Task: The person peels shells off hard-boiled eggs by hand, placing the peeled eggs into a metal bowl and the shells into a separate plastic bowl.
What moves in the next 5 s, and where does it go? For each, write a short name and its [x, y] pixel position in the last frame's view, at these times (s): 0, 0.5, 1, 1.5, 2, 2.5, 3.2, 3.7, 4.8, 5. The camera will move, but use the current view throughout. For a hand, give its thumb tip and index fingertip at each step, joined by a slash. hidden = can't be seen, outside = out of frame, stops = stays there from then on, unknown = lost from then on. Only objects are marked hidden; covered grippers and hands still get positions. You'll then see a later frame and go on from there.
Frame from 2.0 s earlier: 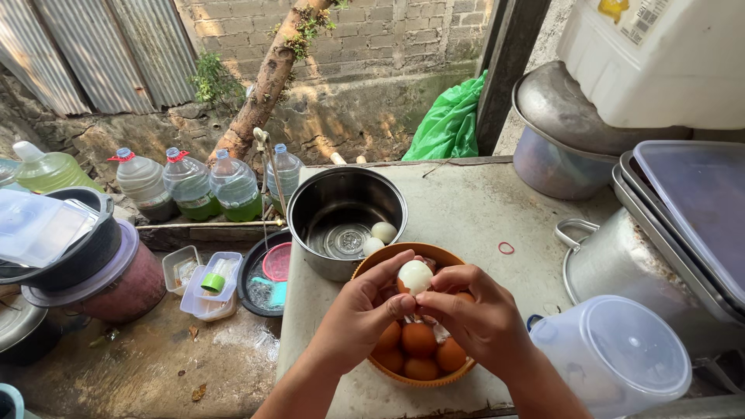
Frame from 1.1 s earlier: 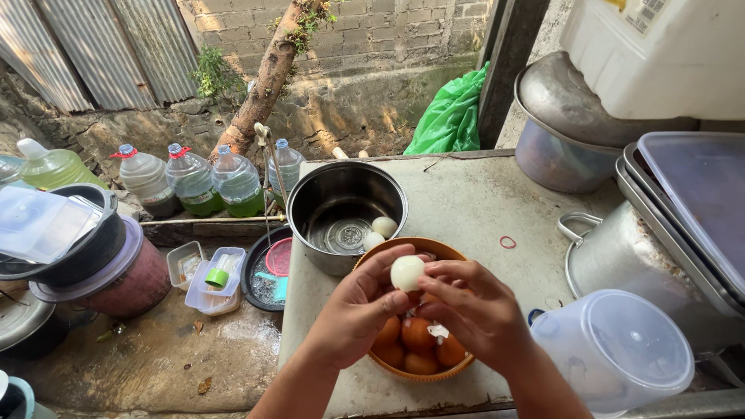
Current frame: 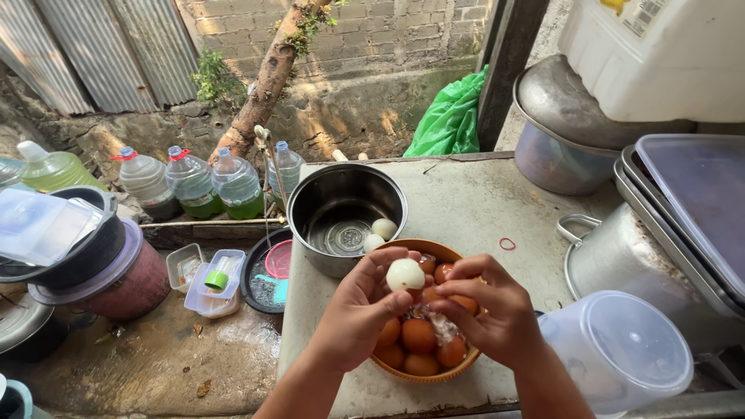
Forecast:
peeled white egg: [405, 277] [420, 295] [419, 285] [421, 294] [415, 279] [426, 284] [412, 268] [404, 271] [441, 313] [448, 312]
large eggshell piece: hidden hidden hidden hidden hidden hidden [431, 288] [452, 277] hidden hidden
left hand: [407, 294]/[410, 254] [433, 319]/[428, 276] [425, 303]/[423, 262] [429, 315]/[427, 273] [418, 290]/[413, 255] [426, 305]/[427, 261] [407, 275]/[412, 248] [377, 266]/[409, 252] [418, 325]/[426, 292] [429, 319]/[435, 290]
right hand: [434, 309]/[436, 286] [432, 318]/[439, 299] [444, 304]/[437, 282] [438, 311]/[445, 306] [452, 299]/[435, 296] [438, 302]/[440, 287] [446, 301]/[449, 299] [471, 279]/[478, 278] [464, 320]/[454, 289] [466, 301]/[461, 287]

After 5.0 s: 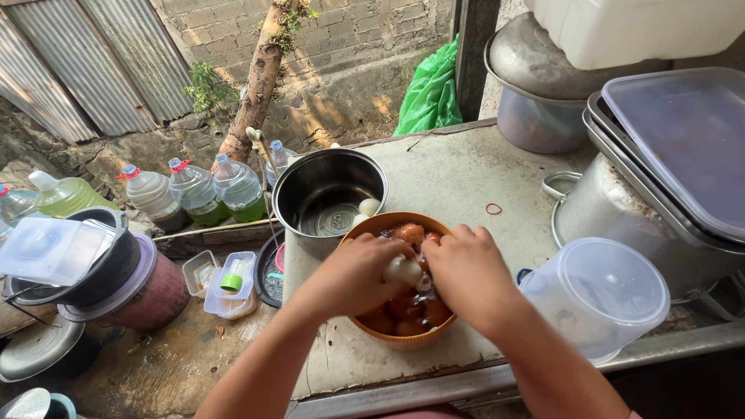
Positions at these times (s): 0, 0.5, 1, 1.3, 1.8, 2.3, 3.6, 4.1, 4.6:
peeled white egg: [404, 271] [329, 216] [315, 216] stops
cracked brown egg: hidden hidden hidden hidden [387, 253] [379, 246] [380, 244] [382, 240] [382, 236]
whole brown egg: hidden hidden [420, 254] [414, 281] [415, 221] [397, 234] [411, 252] [414, 239] [438, 255]
left hand: [405, 285]/[410, 259] [336, 223]/[326, 206] [376, 311]/[376, 299] [368, 320]/[366, 303] [393, 277]/[387, 239] [381, 255]/[386, 226] [370, 251]/[380, 229] [360, 242]/[386, 223] [369, 240]/[392, 222]
right hand: [442, 267]/[436, 253] [416, 294]/[406, 274] [414, 245]/[404, 240] [418, 299]/[396, 269] [423, 226]/[413, 201] [405, 260]/[398, 235] [416, 269]/[418, 241] [419, 261]/[423, 231] [435, 268]/[453, 237]

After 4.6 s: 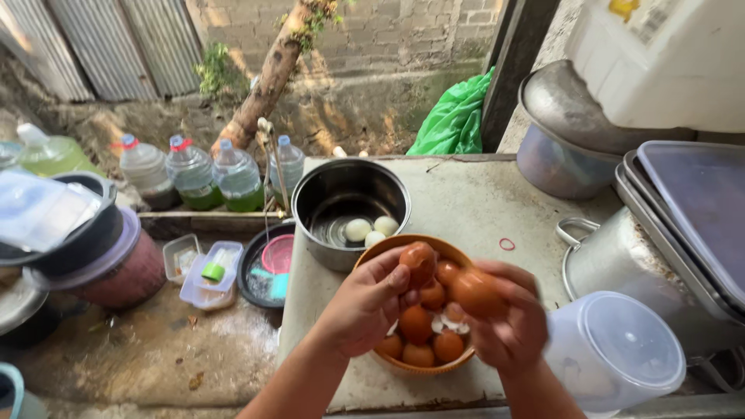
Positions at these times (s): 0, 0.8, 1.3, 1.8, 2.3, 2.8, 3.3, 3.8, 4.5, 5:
cracked brown egg: [417, 263] [415, 267] [408, 276] [412, 274] [405, 277] [402, 277] [423, 278] [410, 275] [392, 319] [403, 310]
whole brown egg: [478, 293] [446, 276] [465, 283] [485, 302] [427, 297] [438, 306] [485, 269] [453, 317] [440, 275] [439, 267]
left hand: [405, 265]/[427, 249] [395, 259]/[422, 246] [408, 274]/[412, 259] [399, 263]/[419, 255] [394, 249]/[424, 247] [394, 257]/[412, 264] [424, 280]/[429, 247] [389, 259]/[417, 249] [396, 318]/[398, 298] [383, 335]/[406, 314]
right hand: [470, 305]/[499, 279] [448, 299]/[465, 264] [460, 308]/[473, 262] [490, 325]/[510, 286] [426, 318]/[434, 294] [426, 319]/[452, 304] [494, 293]/[507, 248] [436, 332]/[467, 315] [448, 279]/[447, 264] [437, 310]/[436, 295]

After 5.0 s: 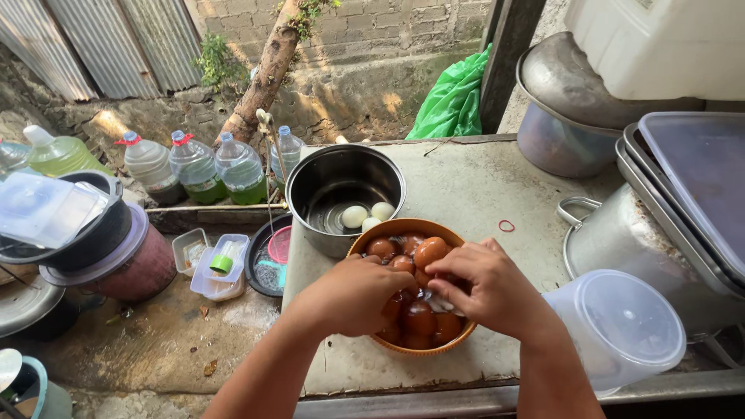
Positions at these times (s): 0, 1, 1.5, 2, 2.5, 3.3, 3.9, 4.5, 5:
cracked brown egg: [399, 291] [421, 273] [420, 280] [419, 265] [417, 269] [420, 268] [420, 276] [410, 261] [414, 279]
left hand: [382, 317]/[405, 295] [411, 289]/[428, 247] [411, 300]/[430, 257] [411, 286]/[421, 243] [417, 290]/[426, 247] [418, 282]/[421, 240] [419, 296]/[430, 247] [404, 275]/[416, 240] [427, 308]/[411, 263]
right hand: [434, 289]/[433, 275] [443, 275]/[438, 265] [442, 286]/[444, 289] [441, 276]/[434, 257] [439, 277]/[442, 280] [440, 274]/[436, 270] [441, 284]/[440, 280] [446, 264]/[438, 255] [432, 277]/[434, 266]

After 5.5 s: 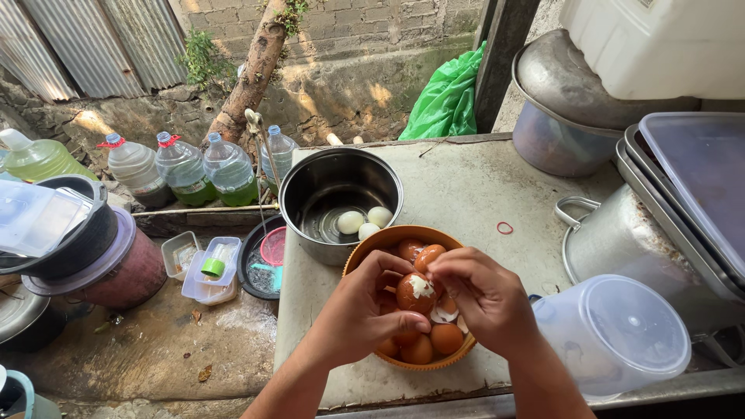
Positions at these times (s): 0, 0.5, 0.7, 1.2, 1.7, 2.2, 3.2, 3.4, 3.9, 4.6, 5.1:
cracked brown egg: [416, 293] [417, 297] [417, 300] [419, 297] [421, 304] [421, 296] [421, 291] [418, 287] [413, 280] [417, 296] [409, 280]
left hand: [428, 323]/[412, 275] [427, 328]/[410, 276] [430, 334]/[407, 280] [423, 328]/[419, 279] [425, 335]/[420, 281] [415, 324]/[426, 277] [411, 315]/[426, 271] [405, 308]/[426, 260] [414, 310]/[424, 256] [417, 323]/[429, 264] [409, 301]/[416, 253]
right hand: [444, 278]/[437, 272] [436, 290]/[432, 282] [436, 289]/[438, 280] [447, 294]/[437, 275] [435, 293]/[442, 288] [451, 279]/[438, 272] [455, 274]/[443, 268] [443, 292]/[433, 280] [439, 300]/[441, 291] [445, 299]/[438, 302] [438, 302]/[437, 299]

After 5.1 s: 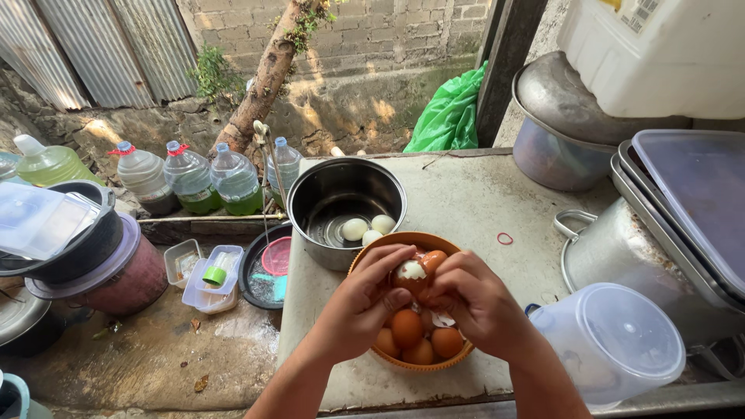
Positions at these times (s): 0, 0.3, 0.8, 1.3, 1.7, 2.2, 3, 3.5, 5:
cracked brown egg: [411, 277] [413, 281] [416, 289] [417, 286] [426, 286] [401, 288] [417, 273] stops
left hand: [410, 296]/[418, 252] [409, 302]/[415, 249] [420, 317]/[423, 269] [419, 309]/[423, 266] [420, 307]/[425, 265] [399, 306]/[412, 290] [409, 285]/[417, 253] [405, 281]/[412, 257] [417, 294]/[413, 258]
right hand: [437, 299]/[437, 296] [442, 290]/[437, 273] [439, 283]/[441, 276] [442, 279]/[442, 277] [428, 308]/[425, 262] [436, 322]/[425, 288] [433, 283]/[426, 263] [438, 282]/[426, 268] [433, 279]/[431, 257]

